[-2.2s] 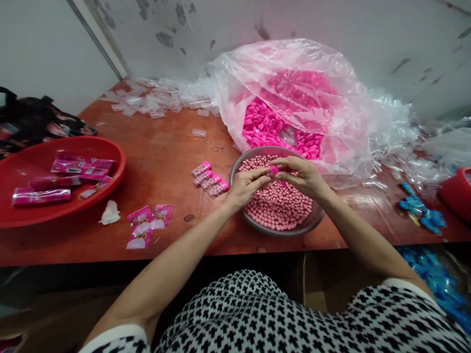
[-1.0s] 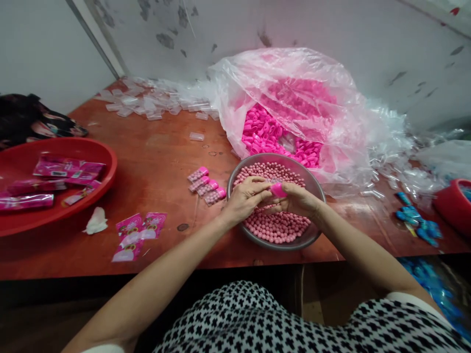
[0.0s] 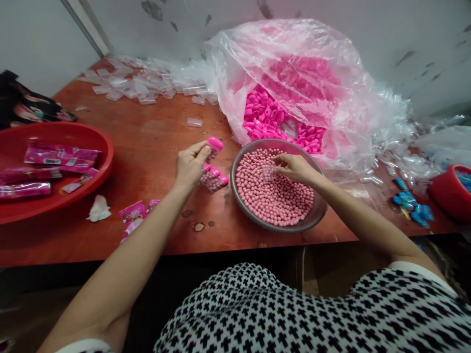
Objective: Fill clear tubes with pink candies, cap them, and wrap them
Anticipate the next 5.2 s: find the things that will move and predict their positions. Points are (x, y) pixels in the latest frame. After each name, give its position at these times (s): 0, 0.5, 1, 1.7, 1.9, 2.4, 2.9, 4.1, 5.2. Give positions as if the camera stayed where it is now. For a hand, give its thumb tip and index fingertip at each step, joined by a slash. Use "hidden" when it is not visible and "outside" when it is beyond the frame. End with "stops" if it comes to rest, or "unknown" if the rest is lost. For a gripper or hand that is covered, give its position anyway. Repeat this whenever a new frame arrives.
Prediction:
clear candy tube with pink cap: (239, 162) (211, 159) stops
clear candy tube: (269, 173) (267, 172) (268, 181) (283, 173) (282, 172) (280, 163) (275, 162) (272, 173) (277, 174)
right hand: (274, 168)/(274, 164) (268, 173)/(267, 167) (266, 188)/(266, 184) (288, 179)/(282, 175) (289, 178)/(284, 175) (294, 130)/(292, 134) (284, 122)/(285, 125) (285, 172)/(281, 167) (285, 177)/(283, 167)

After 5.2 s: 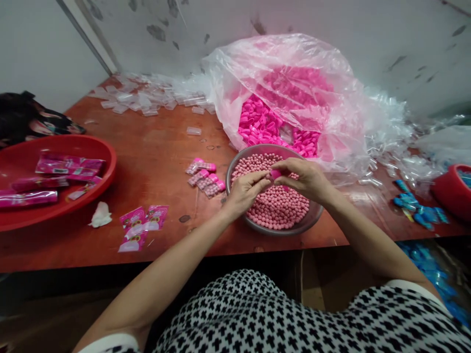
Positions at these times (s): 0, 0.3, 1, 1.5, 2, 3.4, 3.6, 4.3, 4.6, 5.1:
clear candy tube: (268, 177) (268, 183) (267, 180) (265, 182) (203, 159) stops
pink plastic cap: (276, 175) (275, 179) (277, 178) (273, 180) (216, 158) (210, 161) stops
clear candy tube: hidden hidden hidden hidden (277, 173) (263, 178) (263, 176) (267, 175) (264, 170) (258, 169)
left hand: (272, 181)/(275, 174) (270, 186)/(277, 181) (271, 181)/(275, 175) (269, 180)/(274, 176) (214, 152)/(213, 144) (247, 169)/(254, 159) (247, 170)/(253, 158) (267, 178)/(268, 172) (266, 176)/(266, 173) (259, 172)/(261, 167)
right hand: (276, 180)/(274, 170) (273, 188)/(271, 187) (288, 173)/(276, 168) (268, 174)/(265, 179) (280, 172)/(279, 165) (270, 180)/(267, 184) (262, 183)/(261, 179) (273, 178)/(266, 169) (282, 156)/(277, 150) (273, 126)/(269, 124)

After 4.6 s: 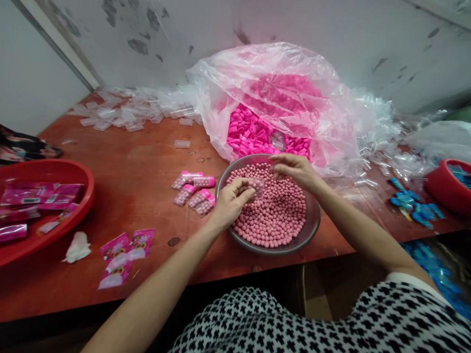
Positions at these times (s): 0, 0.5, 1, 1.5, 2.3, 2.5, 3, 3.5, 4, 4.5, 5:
clear candy tube: (255, 185) (248, 184) (249, 182) (253, 190) (253, 194) (249, 191) (251, 199) (250, 197) (248, 200) (247, 189) (247, 200)
pink plastic cap: hidden hidden (262, 170) (262, 185) (260, 190) (260, 186) (260, 193) (257, 191) (254, 193) (252, 182) (254, 195)
left hand: (258, 192)/(258, 188) (250, 189)/(253, 182) (251, 187)/(254, 180) (255, 193)/(259, 182) (257, 194)/(261, 185) (255, 192)/(257, 180) (256, 197)/(263, 191) (251, 195)/(259, 185) (249, 194)/(256, 185) (248, 188)/(251, 176) (249, 194)/(256, 183)
right hand: (273, 168)/(268, 162) (263, 134)/(259, 133) (264, 175)/(261, 163) (264, 188)/(260, 180) (267, 196)/(260, 188) (281, 194)/(272, 181) (262, 188)/(257, 193) (259, 181)/(253, 192) (252, 184)/(251, 189) (256, 166)/(246, 189) (250, 184)/(254, 189)

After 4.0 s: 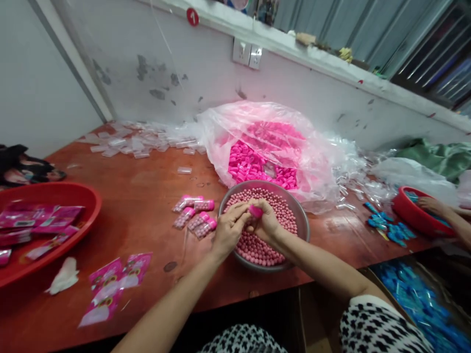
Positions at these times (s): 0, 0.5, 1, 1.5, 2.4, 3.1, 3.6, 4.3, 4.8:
clear candy tube: (250, 217) (251, 206) (250, 216) (252, 209) (252, 215) (248, 207) (249, 206) (230, 217) (215, 224)
pink plastic cap: (255, 211) (254, 200) (256, 211) (258, 202) (257, 211) (251, 202) (251, 200) (235, 216) (222, 228)
left hand: (250, 212)/(256, 205) (250, 207)/(251, 197) (250, 212)/(256, 203) (251, 206)/(254, 198) (253, 214)/(256, 205) (248, 206)/(250, 201) (251, 205)/(254, 202) (202, 206)/(201, 197) (129, 282)/(125, 265)
right hand: (253, 203)/(252, 208) (256, 189)/(248, 207) (251, 203)/(254, 207) (266, 184)/(245, 206) (258, 211)/(250, 206) (247, 218)/(248, 192) (249, 212)/(249, 194) (236, 255)/(221, 246) (241, 258)/(232, 251)

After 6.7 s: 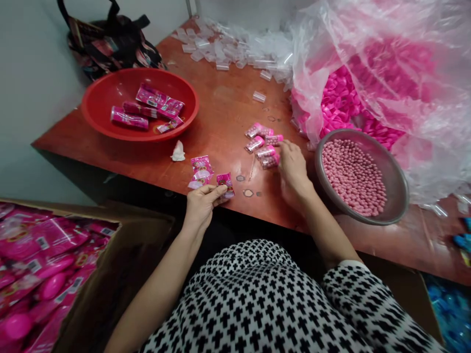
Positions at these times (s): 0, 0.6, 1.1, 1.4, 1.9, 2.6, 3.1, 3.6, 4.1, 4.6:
clear candy tube: (284, 168) (281, 179) (264, 206) (249, 203) (251, 197) (255, 197) (247, 190) (187, 207) hidden hidden
pink plastic cap: (286, 172) (281, 182) (261, 193) (247, 190) (248, 186) (251, 182) (243, 179) hidden hidden hidden
pink printed wrapper sleeve: (224, 185) (226, 182) (229, 176) (236, 175) (240, 170) (246, 172) (238, 173) (192, 193) hidden hidden
left hand: (229, 186)/(224, 189) (225, 181)/(223, 185) (226, 174)/(227, 177) (234, 173)/(234, 178) (250, 178)/(244, 177) (256, 182)/(255, 187) (253, 184)/(252, 186) (192, 210)/(204, 204) (188, 188)/(184, 176) (203, 171)/(206, 168)
right hand: (270, 156)/(266, 149) (290, 178)/(279, 170) (263, 197)/(266, 193) (249, 200)/(252, 194) (251, 198)/(253, 191) (255, 192)/(260, 190) (255, 192)/(255, 185) (233, 205)/(239, 198) (230, 196)/(235, 199) (223, 178)/(229, 180)

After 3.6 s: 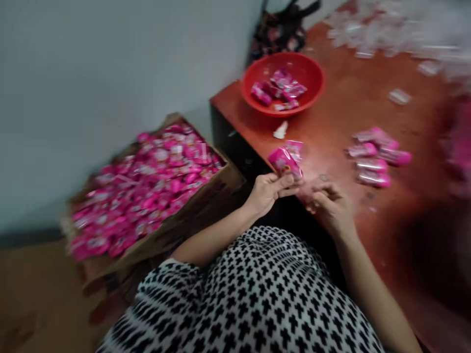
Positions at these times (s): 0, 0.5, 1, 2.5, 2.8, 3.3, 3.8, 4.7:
clear candy tube with pink cap: (374, 178) (374, 178) (374, 178) (366, 182) (328, 187) (333, 183) (337, 183) (331, 191)
pink printed wrapper sleeve: (286, 158) (286, 158) (289, 158) (307, 164) (314, 165) (331, 157) (336, 161) (328, 168)
left hand: (286, 174)/(290, 176) (277, 160)/(278, 149) (292, 152)/(295, 151) (310, 157)/(306, 161) (316, 158)/(311, 164) (340, 169)/(332, 166) (346, 174)/(337, 180) (339, 181)/(329, 186)
right hand: (311, 192)/(316, 190) (311, 183)/(311, 189) (314, 164)/(315, 170) (359, 181)/(365, 179) (324, 191)/(328, 191) (327, 188)/(334, 190) (329, 187)/(335, 189) (322, 194)/(329, 195)

